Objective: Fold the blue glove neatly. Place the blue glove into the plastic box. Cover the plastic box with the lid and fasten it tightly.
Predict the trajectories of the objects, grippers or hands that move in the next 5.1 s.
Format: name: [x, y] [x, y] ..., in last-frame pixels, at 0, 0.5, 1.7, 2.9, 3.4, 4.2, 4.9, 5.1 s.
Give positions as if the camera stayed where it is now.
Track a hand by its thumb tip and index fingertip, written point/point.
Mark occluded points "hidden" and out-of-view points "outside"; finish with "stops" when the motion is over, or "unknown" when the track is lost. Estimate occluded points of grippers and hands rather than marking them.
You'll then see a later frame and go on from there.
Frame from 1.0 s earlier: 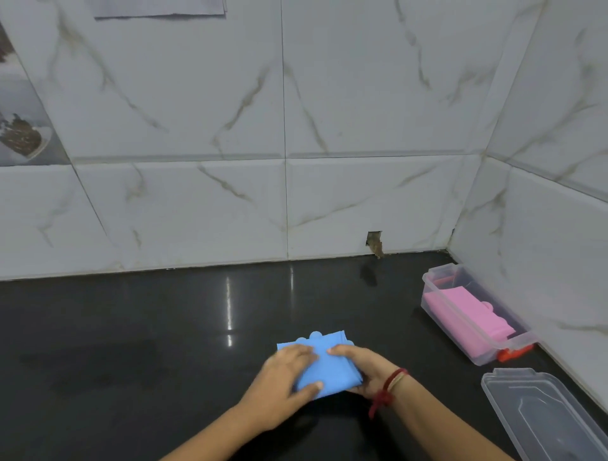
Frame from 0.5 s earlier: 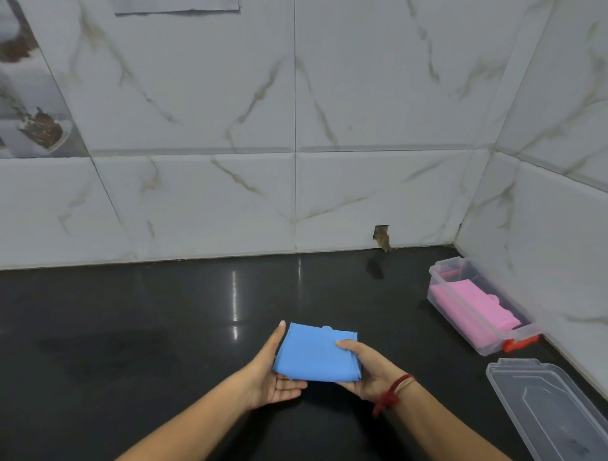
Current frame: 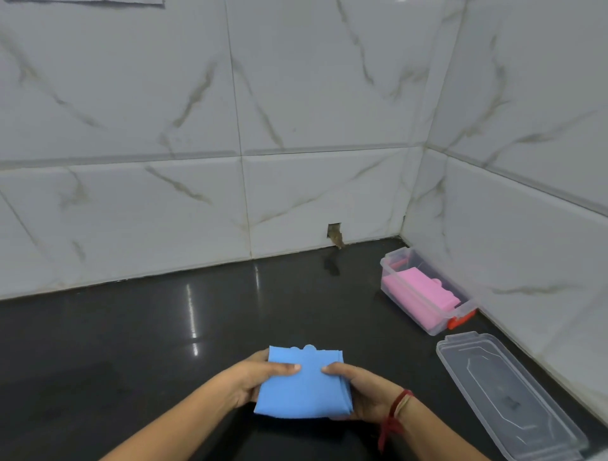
blue rubber glove: [304, 385] [369, 311] [424, 287] [426, 280] stops
clear plastic lid: [506, 394] [506, 394] [506, 394] [507, 399] [495, 398] [436, 283] [428, 285] [428, 285]
left hand: [303, 374]/[300, 361] [369, 283]/[370, 278] [427, 263]/[418, 257] [461, 401]/[461, 378] [459, 393]/[454, 379] [393, 262]/[391, 261] [393, 258]/[383, 255] [392, 261]/[383, 258]
right hand: [320, 372]/[313, 373] [388, 317]/[387, 309] [437, 285]/[448, 285] [472, 358]/[475, 339] [449, 410]/[455, 381] [458, 258]/[455, 262] [453, 265]/[450, 272] [451, 264]/[448, 258]

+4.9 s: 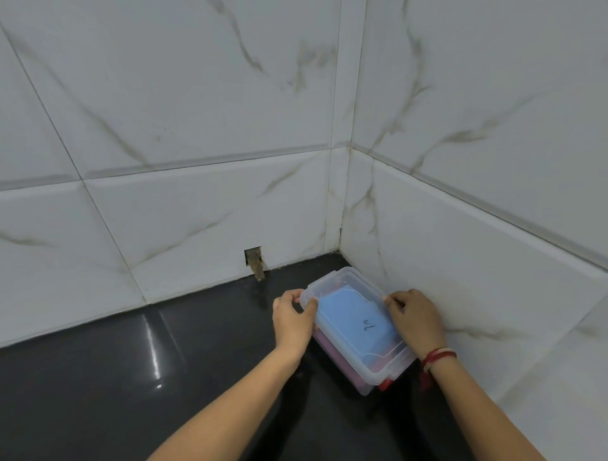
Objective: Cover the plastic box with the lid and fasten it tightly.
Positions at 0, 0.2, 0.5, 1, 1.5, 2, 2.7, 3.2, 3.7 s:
blue rubber glove: [355, 323] [355, 323] [355, 323] [355, 323] [355, 323] [355, 323] [355, 323] [350, 317] [358, 299]
clear plastic lid: [359, 325] [359, 325] [358, 327] [359, 327] [360, 327] [361, 320] [358, 316] [362, 323] [368, 307]
clear plastic box with red latches: [356, 337] [356, 337] [356, 337] [356, 337] [356, 337] [355, 332] [354, 328] [358, 336] [364, 318]
left hand: [313, 295]/[304, 290] [313, 298]/[304, 294] [314, 296]/[309, 304] [329, 285]/[320, 287] [323, 280]/[327, 277] [391, 381]/[391, 344] [386, 375]/[384, 352] [344, 333]/[321, 296] [346, 307]/[326, 278]
right hand: [388, 297]/[386, 304] [385, 296]/[383, 286] [384, 297]/[381, 290] [384, 296]/[379, 290] [385, 296]/[380, 290] [400, 326]/[406, 338] [409, 328]/[407, 308] [352, 347]/[360, 315] [356, 320]/[367, 295]

